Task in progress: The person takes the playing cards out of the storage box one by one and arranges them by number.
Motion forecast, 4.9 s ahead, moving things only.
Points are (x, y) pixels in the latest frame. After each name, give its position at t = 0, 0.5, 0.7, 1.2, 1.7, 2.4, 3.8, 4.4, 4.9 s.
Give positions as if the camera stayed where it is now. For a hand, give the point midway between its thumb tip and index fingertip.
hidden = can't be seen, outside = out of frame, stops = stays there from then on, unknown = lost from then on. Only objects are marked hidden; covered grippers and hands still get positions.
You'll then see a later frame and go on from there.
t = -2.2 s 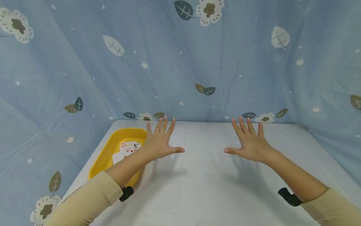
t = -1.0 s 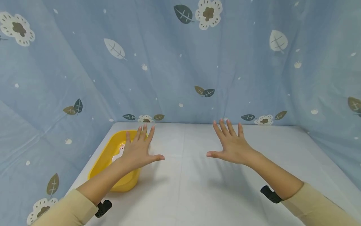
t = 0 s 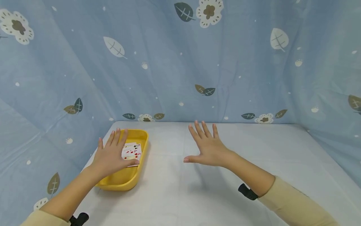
left hand: (130, 146) (122, 154) (117, 157) (106, 163) (100, 164) (95, 165) (95, 166) (96, 166) (99, 165)
right hand: (185, 142) (170, 146) (164, 149) (151, 155) (142, 160) (135, 163) (133, 165) (134, 164) (137, 163)

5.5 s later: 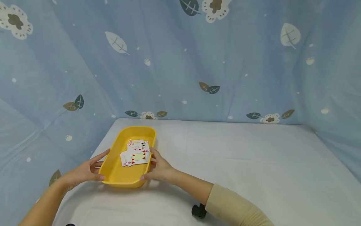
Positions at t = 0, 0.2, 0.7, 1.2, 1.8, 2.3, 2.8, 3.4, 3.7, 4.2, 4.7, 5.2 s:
yellow plastic storage box: (129, 157) (130, 156) (134, 157) (139, 156) (144, 156) (148, 156) (154, 155) (160, 154) (163, 154) (168, 155) (175, 156) (180, 157)
four of hearts playing card: (138, 158) (139, 157) (142, 157) (147, 156) (151, 156) (155, 156) (160, 156) (166, 154) (168, 154) (173, 155) (179, 156) (184, 158)
left hand: (104, 164) (106, 163) (110, 164) (114, 164) (120, 164) (125, 165) (131, 163) (139, 161) (142, 160) (147, 161) (154, 162) (160, 162)
right hand: (141, 163) (143, 162) (149, 162) (153, 162) (159, 161) (165, 162) (170, 160) (177, 159) (180, 160) (185, 161) (193, 162) (199, 163)

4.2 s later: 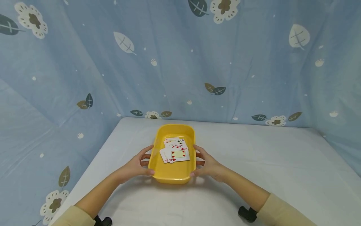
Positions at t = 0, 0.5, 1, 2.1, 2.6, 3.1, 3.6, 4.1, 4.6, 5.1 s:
yellow plastic storage box: (173, 154) (181, 155) (186, 156) (196, 158) (200, 160) (203, 161) (206, 161) (210, 161) stops
four of hearts playing card: (178, 154) (185, 156) (189, 157) (198, 159) (203, 160) (205, 160) (208, 161) (211, 161) stops
left hand: (152, 160) (159, 160) (165, 161) (175, 163) (180, 165) (182, 165) (185, 165) (189, 166) stops
right hand: (190, 160) (198, 162) (204, 163) (214, 166) (220, 168) (223, 169) (227, 170) (230, 170) stops

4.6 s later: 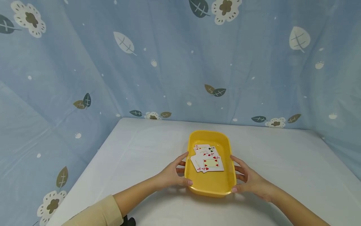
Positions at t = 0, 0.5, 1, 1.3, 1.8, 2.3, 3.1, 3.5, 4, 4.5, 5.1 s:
right hand: (230, 172) (231, 172) (234, 160) (234, 153) (222, 157) (210, 162) (204, 167) (203, 166) (204, 161) (201, 159) (202, 154)

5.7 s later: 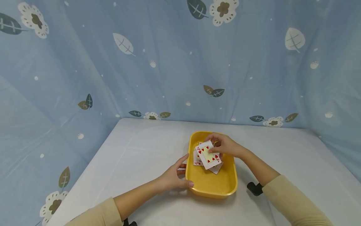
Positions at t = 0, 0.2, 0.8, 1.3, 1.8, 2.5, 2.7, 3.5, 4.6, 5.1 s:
four of hearts playing card: (208, 154) (210, 152) (220, 146) (229, 142) (237, 139) (242, 138) (240, 140) (239, 144) stops
right hand: (206, 148) (209, 145) (221, 140) (232, 136) (240, 133) (243, 131) (242, 133) (240, 138) (240, 138) (235, 134)

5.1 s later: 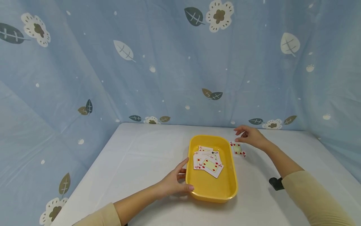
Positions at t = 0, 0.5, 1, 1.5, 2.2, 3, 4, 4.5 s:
right hand: (234, 136) (228, 138) (223, 140) (218, 145) (209, 154) (206, 160) stops

